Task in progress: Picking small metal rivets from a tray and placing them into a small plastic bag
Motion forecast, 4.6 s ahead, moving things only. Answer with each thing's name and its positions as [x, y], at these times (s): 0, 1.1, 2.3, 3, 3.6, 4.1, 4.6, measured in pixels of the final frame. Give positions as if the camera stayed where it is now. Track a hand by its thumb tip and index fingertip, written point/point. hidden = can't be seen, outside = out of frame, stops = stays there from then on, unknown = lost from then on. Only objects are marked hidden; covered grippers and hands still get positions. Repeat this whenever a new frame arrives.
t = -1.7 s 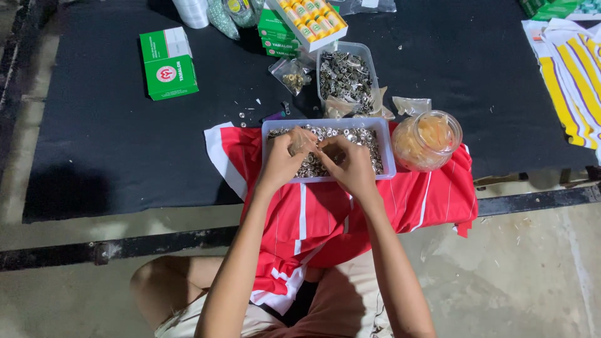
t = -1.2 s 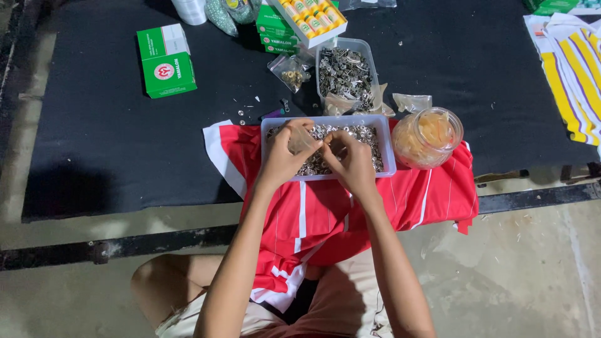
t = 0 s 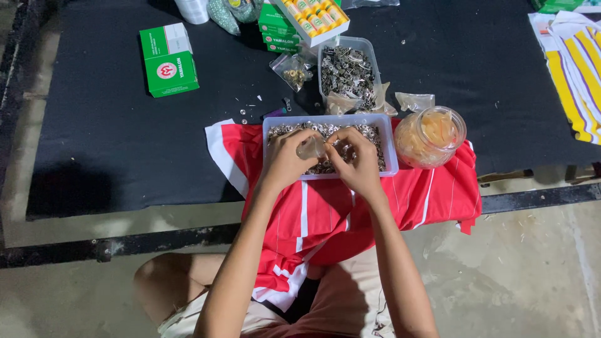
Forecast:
small clear plastic bag: [311, 147] [298, 136] [309, 74] [314, 90] [320, 103] [314, 103] [316, 115]
left hand: [315, 159]/[322, 137] [304, 121]/[309, 119] [314, 61]/[330, 67] [323, 85]/[331, 83] [335, 110]/[329, 101] [327, 111]/[322, 101] [328, 128]/[320, 122]
right hand: [325, 144]/[329, 143] [315, 159]/[316, 144] [311, 148]/[307, 148] [319, 125]/[316, 121] [343, 93]/[344, 88] [335, 96]/[333, 94] [323, 110]/[323, 104]

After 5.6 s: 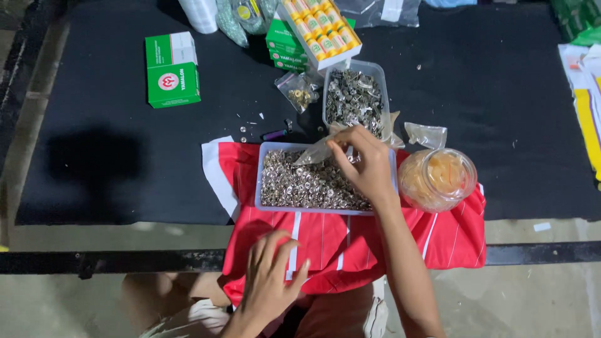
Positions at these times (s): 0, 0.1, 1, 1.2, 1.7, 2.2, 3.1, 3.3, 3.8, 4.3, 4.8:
small clear plastic bag: [316, 151] [315, 152] [310, 144] [310, 151] [313, 130] [308, 131] [303, 132] [298, 131] [292, 138] [293, 141] [303, 150]
small silver rivet: hidden hidden hidden hidden hidden hidden hidden [306, 160] [314, 146] [314, 148] hidden
left hand: [306, 261]/[297, 245] [297, 272]/[275, 233] [252, 221]/[248, 208] [324, 179]/[306, 122] [321, 133]/[326, 128] [305, 133]/[317, 122] [308, 133]/[318, 122] [307, 136]/[315, 117] [313, 151]/[317, 138] [313, 146]/[317, 136] [319, 164]/[318, 152]
right hand: [329, 144]/[332, 144] [327, 145]/[328, 145] [319, 132]/[319, 132] [320, 137]/[319, 137] [336, 126]/[334, 127] [314, 160]/[313, 156] [306, 177]/[304, 173] [308, 164]/[304, 155] [308, 151]/[310, 143] [311, 153]/[315, 145] [312, 147]/[316, 143]

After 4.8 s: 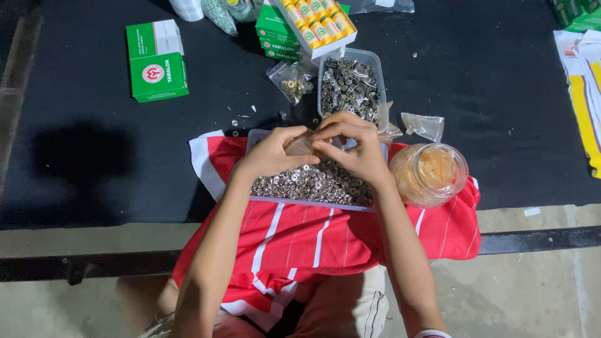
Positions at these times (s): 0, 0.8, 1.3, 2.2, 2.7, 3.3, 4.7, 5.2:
small clear plastic bag: [300, 146] [299, 145] [288, 123] [291, 129] [295, 130] [296, 142] [288, 126] [287, 127]
left hand: [317, 160]/[316, 147] [319, 160]/[320, 153] [297, 125]/[308, 121] [292, 125]/[310, 114] [301, 139]/[310, 113] [307, 163]/[310, 125] [279, 112]/[307, 116] [286, 107]/[307, 120]
right hand: [310, 143]/[314, 139] [312, 146]/[313, 145] [300, 175]/[299, 164] [294, 181]/[294, 177] [297, 171]/[296, 163] [321, 138]/[321, 133] [303, 160]/[299, 155] [302, 162]/[297, 157]

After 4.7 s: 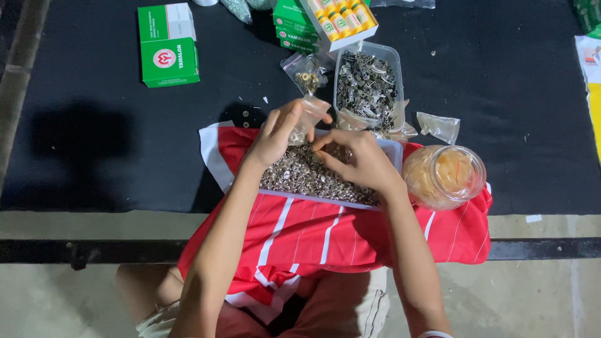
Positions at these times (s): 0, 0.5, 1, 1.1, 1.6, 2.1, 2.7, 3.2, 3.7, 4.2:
small clear plastic bag: [306, 119] [305, 120] [314, 130] [319, 131] [299, 115] [308, 116] [309, 115] [307, 122] [317, 123] [314, 130]
small silver rivet: [314, 150] [315, 153] [339, 133] [343, 128] hidden hidden hidden hidden hidden hidden
left hand: [299, 104]/[327, 110] [306, 99]/[325, 115] [316, 128]/[330, 112] [324, 142]/[333, 118] [286, 100]/[313, 103] [313, 119]/[317, 104] [318, 124]/[317, 98] [305, 109]/[323, 106] [322, 130]/[330, 113] [325, 137]/[331, 120]
right hand: [318, 155]/[315, 150] [318, 158]/[313, 152] [337, 142]/[343, 134] [345, 129]/[353, 124] [319, 146]/[320, 147] [305, 172]/[298, 159] [300, 177]/[290, 168] [304, 162]/[299, 162] [342, 126]/[344, 107] [332, 127]/[328, 124]

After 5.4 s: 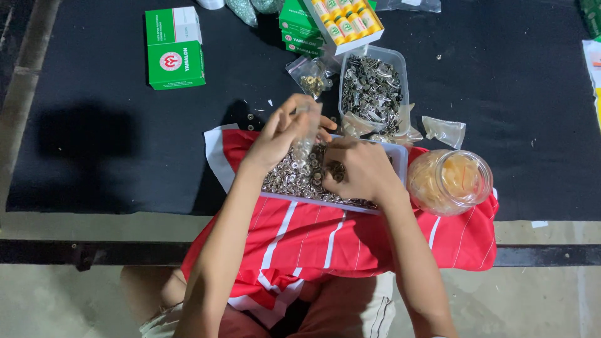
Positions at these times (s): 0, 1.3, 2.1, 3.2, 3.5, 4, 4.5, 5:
small clear plastic bag: [304, 131] [301, 122] [302, 119] [302, 122] [302, 123] [307, 126] stops
small silver rivet: hidden [312, 159] [330, 133] stops
left hand: [311, 116]/[320, 107] [310, 108]/[317, 108] [326, 133]/[323, 117] [328, 136]/[324, 120] [328, 137]/[325, 118] [330, 140]/[325, 129] stops
right hand: [323, 179]/[326, 165] [316, 162]/[311, 157] [335, 137]/[334, 124] [338, 135]/[340, 123] [331, 140]/[336, 126] [330, 137]/[334, 130] stops

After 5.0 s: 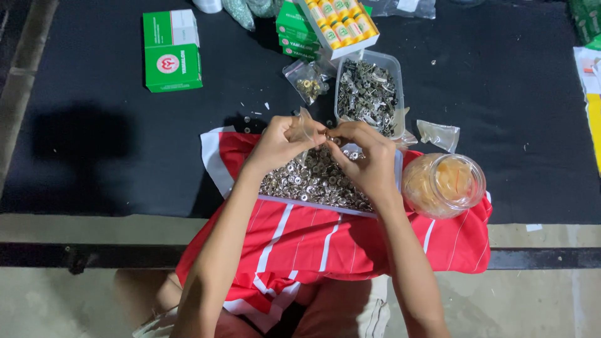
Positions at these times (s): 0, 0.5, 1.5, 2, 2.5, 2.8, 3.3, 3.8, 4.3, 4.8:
small clear plastic bag: [303, 131] [313, 139] [313, 144] [313, 148] [294, 123] [294, 122] [297, 129] [302, 126] stops
left hand: [324, 142]/[322, 135] [334, 158]/[325, 144] [331, 162]/[329, 144] [333, 168]/[325, 152] [314, 120]/[319, 118] [312, 120]/[314, 124] [305, 120]/[311, 106] [328, 140]/[315, 115] [326, 137]/[319, 115] [303, 110]/[315, 109]
right hand: [327, 140]/[328, 135] [335, 135]/[340, 130] [337, 144]/[323, 135] [325, 153]/[310, 134] [315, 159]/[316, 150] [315, 174]/[312, 157] [318, 171]/[317, 161] [318, 165]/[319, 158] [325, 142]/[322, 138] [327, 142]/[323, 140]

